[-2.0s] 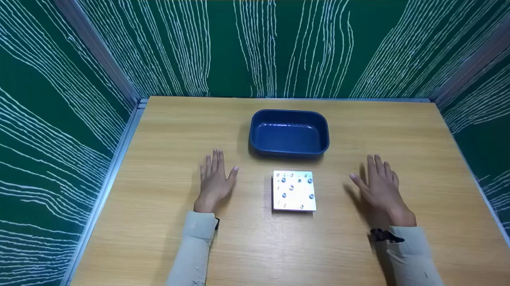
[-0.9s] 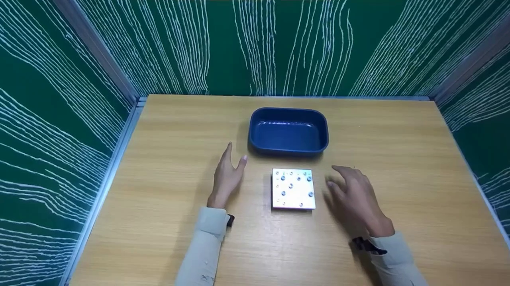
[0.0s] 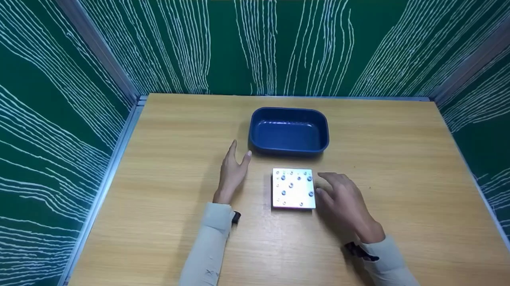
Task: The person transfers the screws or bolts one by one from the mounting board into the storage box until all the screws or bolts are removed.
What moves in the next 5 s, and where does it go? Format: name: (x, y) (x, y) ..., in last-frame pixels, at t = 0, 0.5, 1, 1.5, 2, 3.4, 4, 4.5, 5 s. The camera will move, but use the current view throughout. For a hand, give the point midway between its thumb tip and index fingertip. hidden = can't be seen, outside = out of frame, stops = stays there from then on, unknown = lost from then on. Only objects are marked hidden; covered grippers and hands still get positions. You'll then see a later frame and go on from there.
left hand: (252, 144) (253, 142) (255, 140) (259, 138) (261, 137) (266, 135) stops
right hand: (329, 181) (322, 184) (318, 189) (315, 193) (310, 200) stops

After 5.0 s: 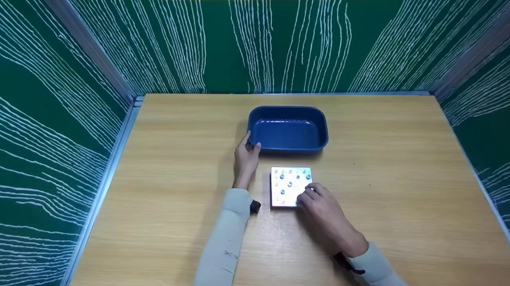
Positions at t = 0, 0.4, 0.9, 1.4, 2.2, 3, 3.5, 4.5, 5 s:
small silver screw: (300, 203) (300, 202) (300, 200) (300, 196) (299, 189) (299, 176) (302, 169) (313, 150) (316, 145)
right hand: (309, 199) (309, 199) (311, 195) (312, 192) (309, 184) (309, 173) (311, 166) (324, 146) (326, 141)

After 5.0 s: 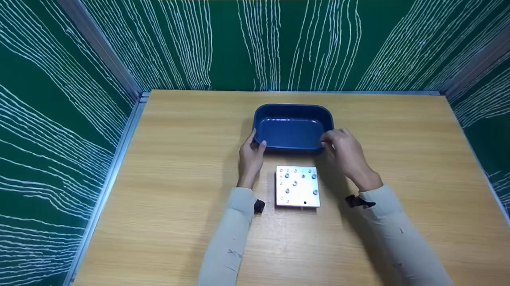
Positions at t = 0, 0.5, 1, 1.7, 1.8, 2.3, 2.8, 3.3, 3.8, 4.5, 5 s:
right hand: (333, 140) (333, 136) (332, 136) (324, 135) (323, 136) (321, 136) (321, 136) (320, 138) (321, 136) stops

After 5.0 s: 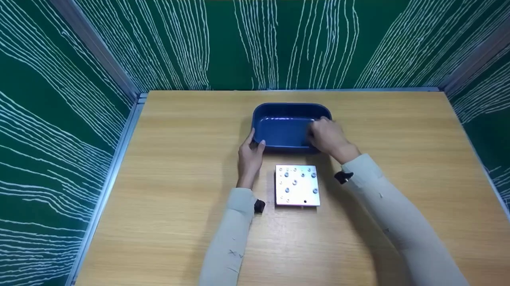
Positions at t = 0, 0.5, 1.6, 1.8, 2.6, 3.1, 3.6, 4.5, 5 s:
right hand: (319, 131) (316, 134) (308, 163) (309, 168) (310, 177) (309, 181) (308, 185) (307, 190) (299, 196)

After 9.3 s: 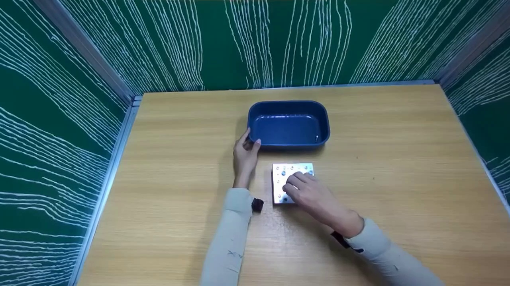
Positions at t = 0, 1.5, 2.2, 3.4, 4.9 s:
small silver screw: (286, 192) (306, 156) (310, 143) (309, 136) hidden
right hand: (298, 188) (315, 154) (320, 140) (320, 130) (316, 133)

